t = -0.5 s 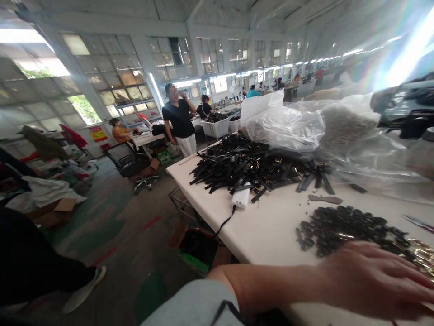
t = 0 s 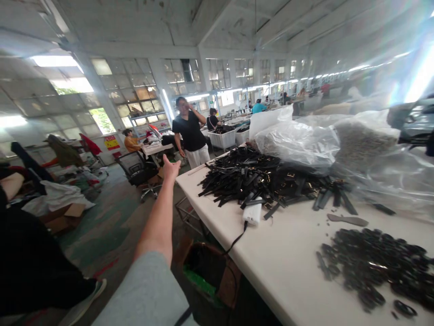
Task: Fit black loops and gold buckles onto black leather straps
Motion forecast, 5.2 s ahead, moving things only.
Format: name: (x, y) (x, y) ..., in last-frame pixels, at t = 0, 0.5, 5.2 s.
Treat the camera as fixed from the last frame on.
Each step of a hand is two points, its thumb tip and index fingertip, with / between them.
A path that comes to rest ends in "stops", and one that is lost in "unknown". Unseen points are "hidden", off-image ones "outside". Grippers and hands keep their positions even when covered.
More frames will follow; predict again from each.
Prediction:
left hand: (185, 166)/(171, 158) (264, 203)/(263, 193) unknown

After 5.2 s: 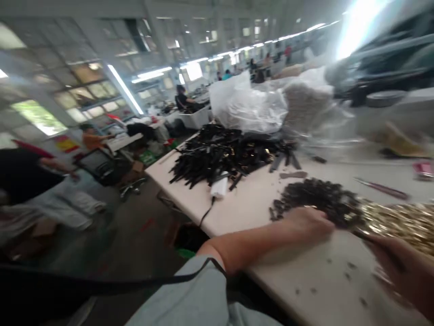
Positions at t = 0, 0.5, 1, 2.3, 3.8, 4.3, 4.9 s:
black leather strap: hidden hidden (367, 249) (378, 245) (373, 247) (371, 247) (367, 247)

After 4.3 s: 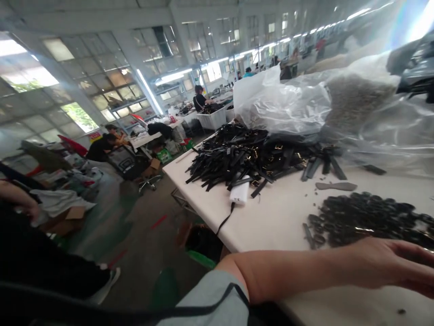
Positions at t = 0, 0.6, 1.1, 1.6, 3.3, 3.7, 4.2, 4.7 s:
black leather strap: outside outside outside (430, 249) outside outside outside outside
gold buckle: hidden hidden (325, 207) (372, 234) outside (403, 241) (388, 240) (394, 248)

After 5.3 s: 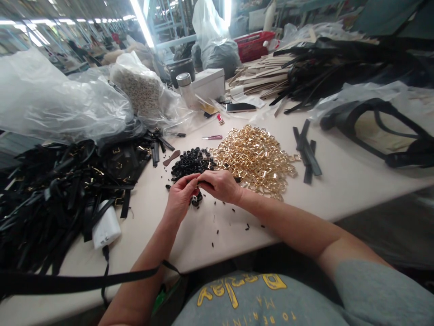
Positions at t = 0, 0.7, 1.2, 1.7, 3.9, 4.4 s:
black leather strap: (209, 183) (206, 184) (204, 174) (224, 197) (253, 233) (239, 213)
gold buckle: (197, 184) hidden hidden hidden (234, 221) (219, 207)
left hand: (196, 180)/(196, 176) (194, 181)/(197, 180) (197, 166)/(199, 166) (218, 190)/(213, 188) (238, 227)/(225, 213) (220, 207)/(213, 198)
right hand: (198, 183)/(197, 182) (198, 191)/(201, 193) unknown

